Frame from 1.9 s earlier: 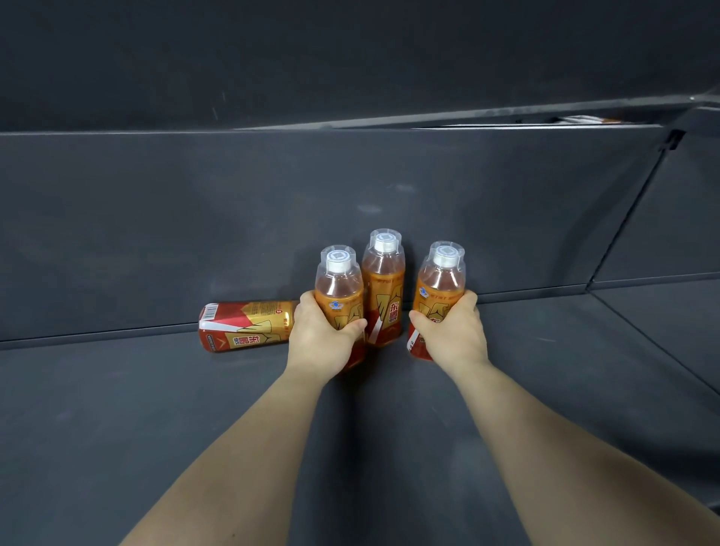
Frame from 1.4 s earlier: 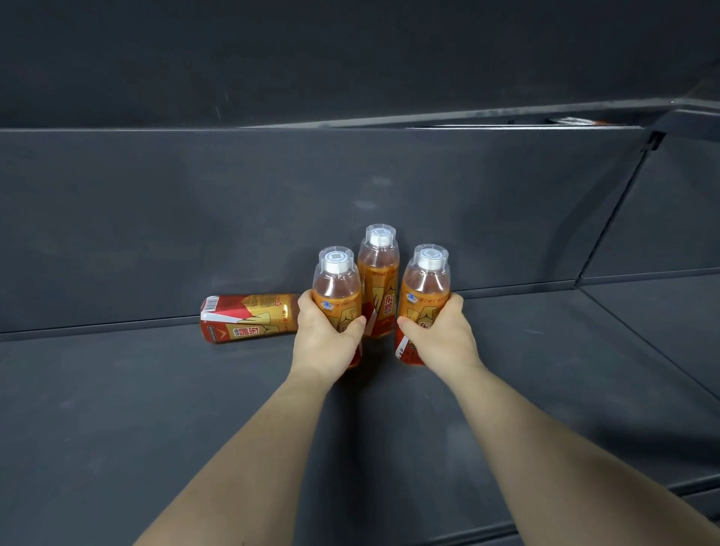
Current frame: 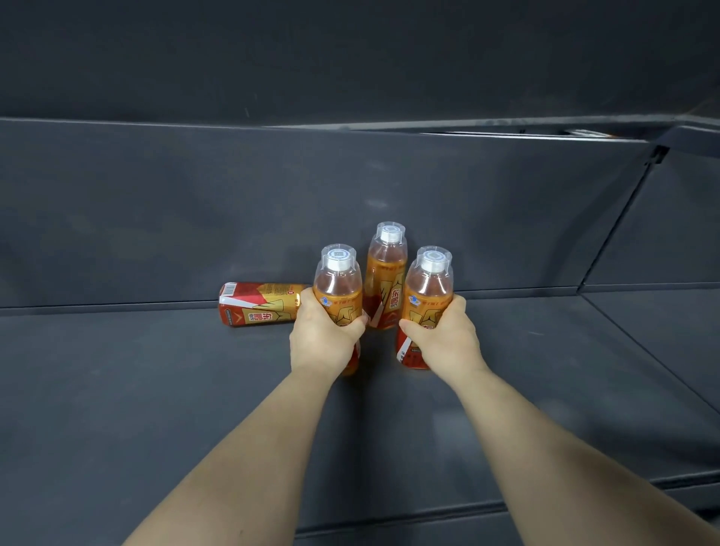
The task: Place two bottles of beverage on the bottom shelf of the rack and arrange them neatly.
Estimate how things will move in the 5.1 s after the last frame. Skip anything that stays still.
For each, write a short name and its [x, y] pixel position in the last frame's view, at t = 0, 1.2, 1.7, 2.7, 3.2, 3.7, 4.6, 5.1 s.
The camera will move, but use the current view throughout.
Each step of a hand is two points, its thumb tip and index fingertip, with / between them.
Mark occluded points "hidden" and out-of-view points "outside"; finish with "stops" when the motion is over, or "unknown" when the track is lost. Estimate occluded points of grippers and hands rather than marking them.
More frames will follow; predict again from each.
orange drink bottle with white cap: [339, 307] outside outside outside outside [292, 509] [295, 481] [296, 500]
orange drink bottle with white cap: [425, 306] outside outside outside outside [338, 506] [335, 480] [337, 490]
left hand: [365, 313]/[321, 290] outside outside outside [320, 518]/[275, 495] [313, 475]/[268, 452] [313, 452]/[271, 430] [313, 472]/[274, 449]
right hand: [400, 319]/[436, 300] outside outside outside/[379, 533] [336, 518]/[364, 496] [327, 474]/[353, 453] [322, 457]/[347, 435] [326, 478]/[358, 440]

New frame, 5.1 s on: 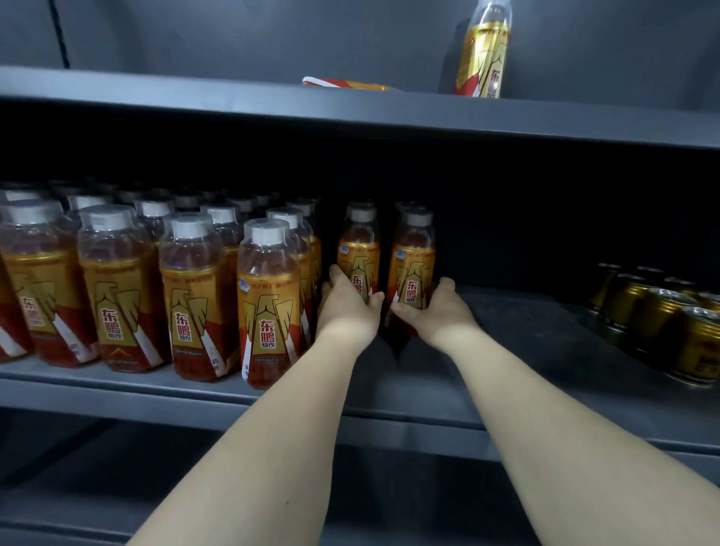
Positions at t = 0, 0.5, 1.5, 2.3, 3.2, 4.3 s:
orange drink bottle with white cap: [348, 86] [348, 86] [348, 86] [348, 86] [348, 86] [354, 102]
left hand: [377, 290]/[332, 262] [389, 333]/[363, 301] [455, 260]/[402, 221] outside [434, 28]/[405, 34] [378, 120]/[381, 87]
right hand: [392, 303]/[433, 282] [403, 337]/[417, 317] [509, 266]/[503, 264] outside [525, 8]/[533, 32] [455, 84]/[501, 82]

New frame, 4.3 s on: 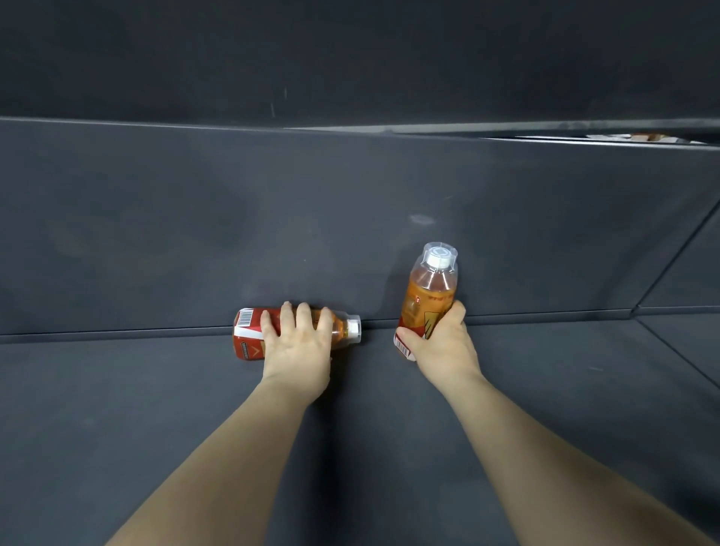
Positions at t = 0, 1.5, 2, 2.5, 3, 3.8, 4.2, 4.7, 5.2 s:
orange drink bottle with white cap: [296, 332] [337, 339] [333, 335] [331, 334] [332, 335] [331, 446] outside outside outside
orange drink bottle with white cap: [426, 301] [414, 343] [415, 344] [415, 342] [414, 342] [462, 460] outside outside outside
left hand: [324, 353]/[322, 303] [352, 324]/[319, 305] [364, 342]/[309, 313] [360, 345]/[313, 321] [360, 346]/[313, 320] [373, 445]/[306, 413] outside outside outside
right hand: [400, 328]/[445, 305] [385, 360]/[433, 341] [389, 363]/[428, 346] [387, 364]/[426, 344] [387, 363]/[426, 344] [420, 475]/[479, 438] outside outside outside

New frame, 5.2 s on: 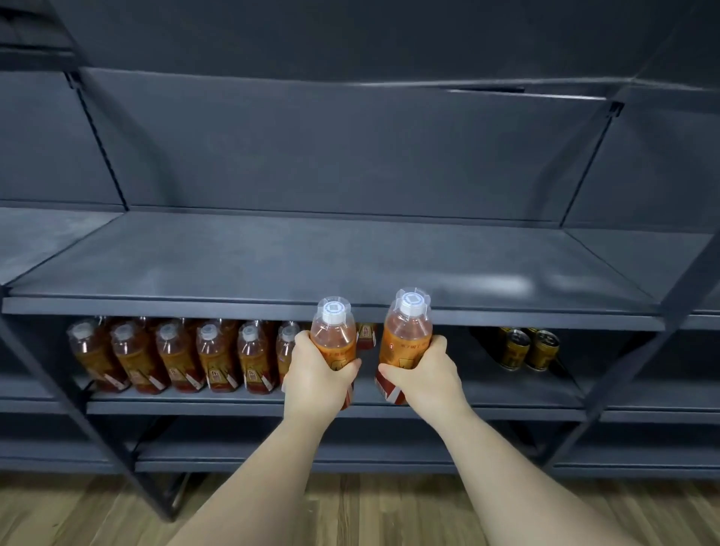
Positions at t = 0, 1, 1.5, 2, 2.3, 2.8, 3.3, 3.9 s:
orange drink bottle with white cap: [334, 351] [334, 366] [334, 350] [334, 343] [335, 340] [335, 334] stops
orange drink bottle with white cap: [405, 346] [378, 365] [372, 349] [370, 344] [369, 340] [368, 335] stops
left hand: [359, 355]/[319, 332] [351, 369]/[325, 357] [350, 355]/[318, 338] [348, 350]/[314, 332] [347, 346]/[314, 329] [348, 340]/[315, 322] stops
right hand: [378, 363]/[419, 339] [362, 376]/[387, 367] [357, 363]/[381, 353] [355, 358]/[379, 347] [353, 355]/[376, 343] [353, 352]/[377, 337] stops

